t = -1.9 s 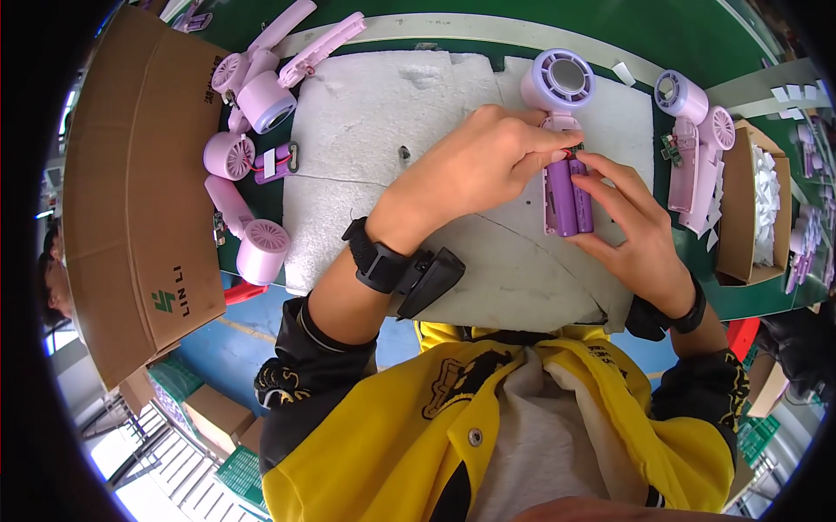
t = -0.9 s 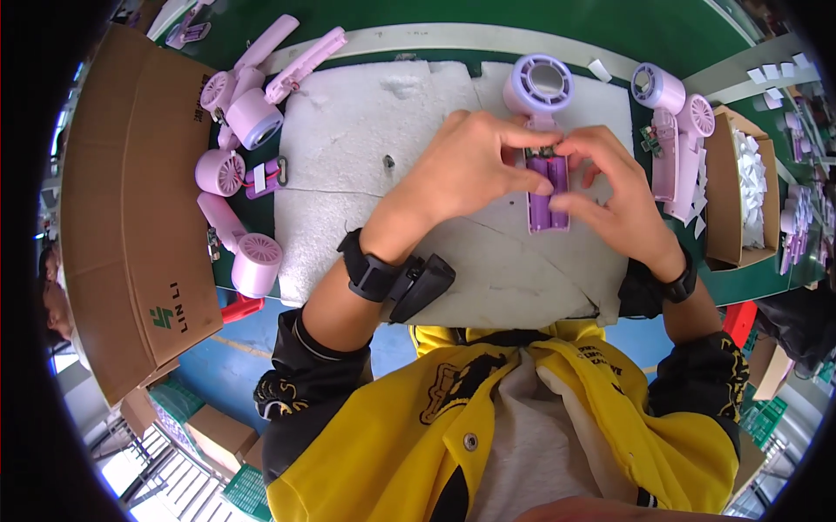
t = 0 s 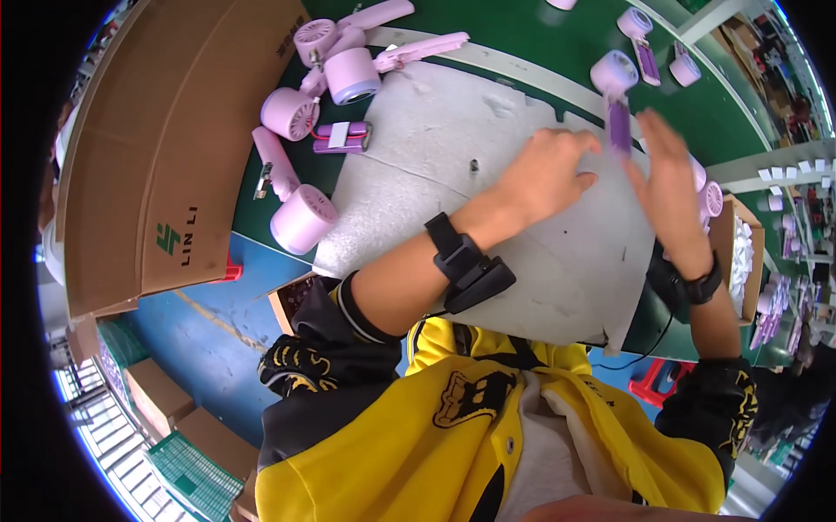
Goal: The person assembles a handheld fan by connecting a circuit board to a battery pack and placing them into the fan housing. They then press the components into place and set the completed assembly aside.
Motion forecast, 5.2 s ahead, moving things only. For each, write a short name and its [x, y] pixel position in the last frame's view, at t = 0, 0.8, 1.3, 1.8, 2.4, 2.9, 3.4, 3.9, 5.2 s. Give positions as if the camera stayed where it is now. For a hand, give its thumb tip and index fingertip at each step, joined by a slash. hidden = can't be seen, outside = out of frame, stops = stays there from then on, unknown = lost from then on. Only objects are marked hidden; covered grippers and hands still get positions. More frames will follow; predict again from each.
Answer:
pink handheld fan housing: [617, 99] [639, 38] [639, 38] [639, 38] [639, 38] [639, 38] hidden hidden hidden
pink handheld fan housing: [381, 63] [397, 75] [556, 79] [585, 207] [605, 220] [603, 187] stops
purple battery pack: [619, 127] [645, 62] [645, 62] [645, 62] [645, 62] [645, 62] hidden hidden hidden
purple battery pack: [341, 137] [341, 137] [341, 137] [341, 137] [384, 136] [681, 185] [596, 231] [600, 228] [620, 231]
small green circuit board: [389, 50] [389, 50] hidden hidden hidden [589, 189] [545, 194] stops
left hand: [588, 178]/[591, 156] [596, 178]/[597, 163] [584, 129]/[573, 124] [601, 178]/[594, 160] [615, 202]/[614, 176] [583, 210]/[585, 192] [557, 223]/[565, 200] [560, 222]/[566, 201] [552, 207]/[569, 195]
right hand: [628, 166]/[637, 123] [458, 68]/[430, 36] [610, 95]/[595, 85] [577, 220]/[579, 207] [418, 150]/[400, 111] [665, 183]/[641, 157] [569, 227]/[582, 207] [570, 222]/[583, 203] [582, 226]/[592, 213]

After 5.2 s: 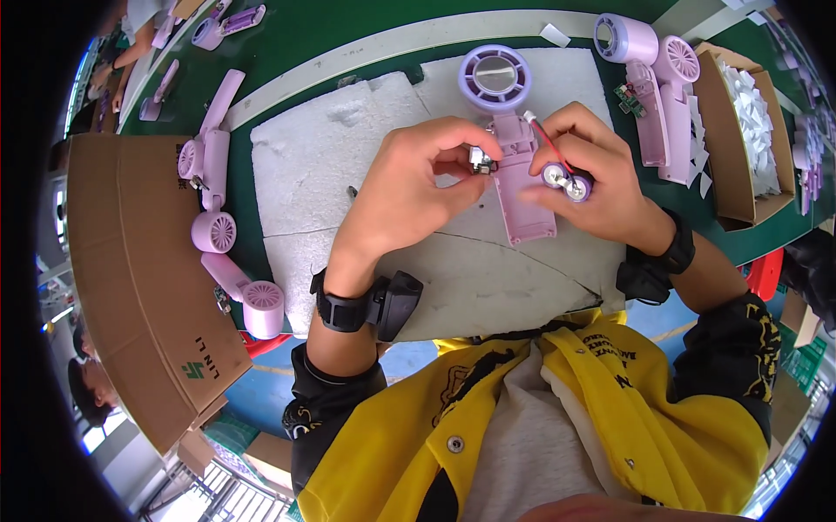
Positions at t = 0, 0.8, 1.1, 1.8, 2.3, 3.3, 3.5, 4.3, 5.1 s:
purple battery pack: [567, 181] [551, 187] [552, 183] [555, 175] [554, 173] [557, 157] [556, 159] [567, 178] [579, 164]
small green circuit board: [481, 159] [481, 150] [478, 141] [481, 146] [487, 146] [512, 141] [519, 145] [525, 144] [523, 151]
left hand: [486, 180]/[497, 159] [498, 169]/[498, 157] [491, 177]/[499, 161] [478, 178]/[487, 136] [480, 173]/[488, 139] [486, 162]/[500, 127] [487, 166]/[502, 136] [495, 170]/[503, 134] [501, 165]/[505, 134]
right hand: [533, 182]/[535, 165] [516, 188]/[519, 159] [518, 190]/[521, 172] [517, 178]/[513, 166] [516, 179]/[514, 167] [518, 160]/[517, 118] [518, 161]/[516, 123] [540, 154]/[536, 131] [548, 157]/[543, 138]

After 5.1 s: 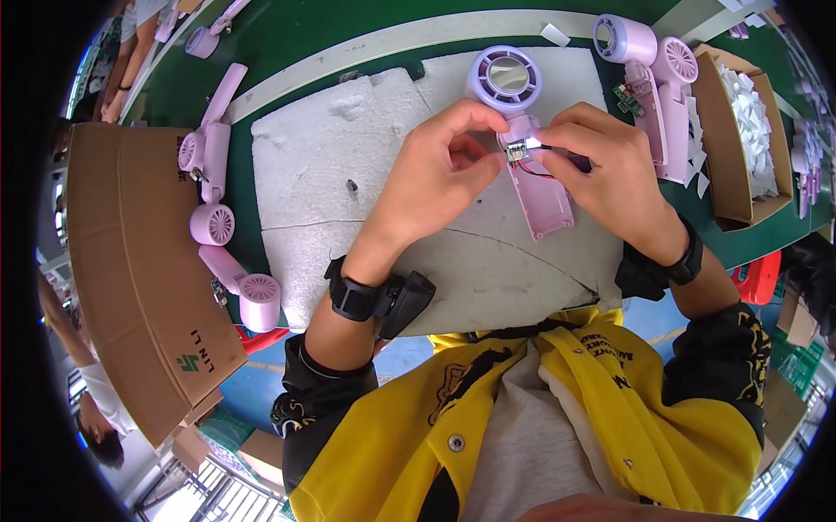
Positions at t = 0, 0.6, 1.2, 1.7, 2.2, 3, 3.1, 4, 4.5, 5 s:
pink handheld fan housing: [522, 138] [521, 138] [515, 142] [487, 130] [487, 128] [486, 126] [483, 127] [490, 136] stops
purple battery pack: [576, 163] [573, 165] [564, 163] [555, 161] [546, 163] [545, 154] [546, 154] [576, 196] [561, 209] [521, 200]
small green circuit board: [521, 150] [519, 150] [512, 156] [489, 135] [493, 135] [490, 128] [489, 128] [503, 136] [507, 143] [514, 144]
left hand: [500, 163]/[504, 133] [498, 161]/[503, 131] [494, 158]/[521, 138] [473, 156]/[501, 126] [475, 157]/[502, 127] [477, 148]/[501, 122] [475, 149]/[499, 122] [500, 158]/[512, 125] stops
right hand: [546, 156]/[541, 137] [541, 155]/[537, 136] [533, 151]/[544, 136] [548, 168]/[550, 139] [568, 185]/[573, 178] [590, 162]/[576, 150] [595, 159]/[580, 145] [578, 220]/[534, 140] [579, 259]/[532, 162] [541, 237]/[515, 170]

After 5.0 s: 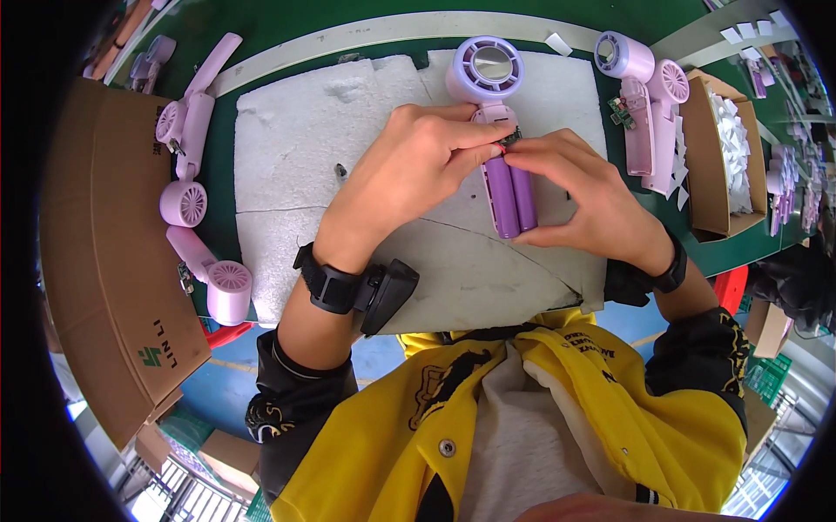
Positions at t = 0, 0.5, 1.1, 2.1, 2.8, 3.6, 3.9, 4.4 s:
pink handheld fan housing: [495, 128] [500, 125] [500, 119] [507, 120] [512, 116] [500, 115] stops
purple battery pack: [509, 194] [515, 183] [516, 173] [532, 177] [534, 176] [518, 167] [520, 175] [515, 169]
small green circuit board: [507, 138] [504, 139] [490, 131] [478, 130] [494, 134] [482, 126] stops
left hand: [486, 150]/[501, 123] [485, 151]/[512, 125] [487, 172]/[497, 121] [482, 164]/[489, 115] [478, 144]/[492, 117] [491, 167]/[496, 121] stops
right hand: [526, 234]/[508, 163] [535, 229]/[515, 178] [519, 209]/[512, 152] [507, 205]/[501, 147] [506, 215]/[507, 162] [507, 202]/[495, 124] [503, 204]/[492, 122] [500, 211]/[490, 130]

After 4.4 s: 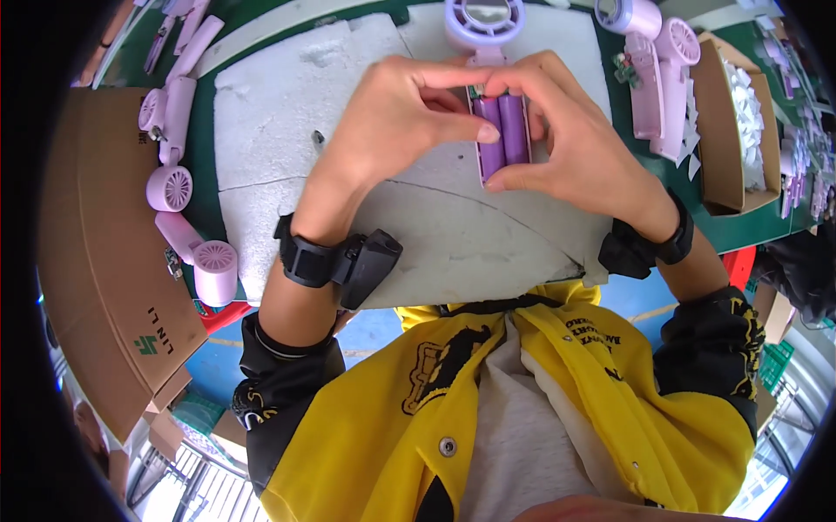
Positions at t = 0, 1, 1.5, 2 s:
pink handheld fan housing: [491, 78] [480, 90] outside outside
purple battery pack: [502, 137] [483, 167] outside outside
small green circuit board: [481, 91] [503, 100] hidden hidden
left hand: [489, 136]/[499, 83] [505, 143]/[515, 89] [502, 77]/[496, 48] [419, 13]/[378, 1]
right hand: [499, 182]/[487, 95] [525, 186]/[507, 119] [498, 6]/outside outside

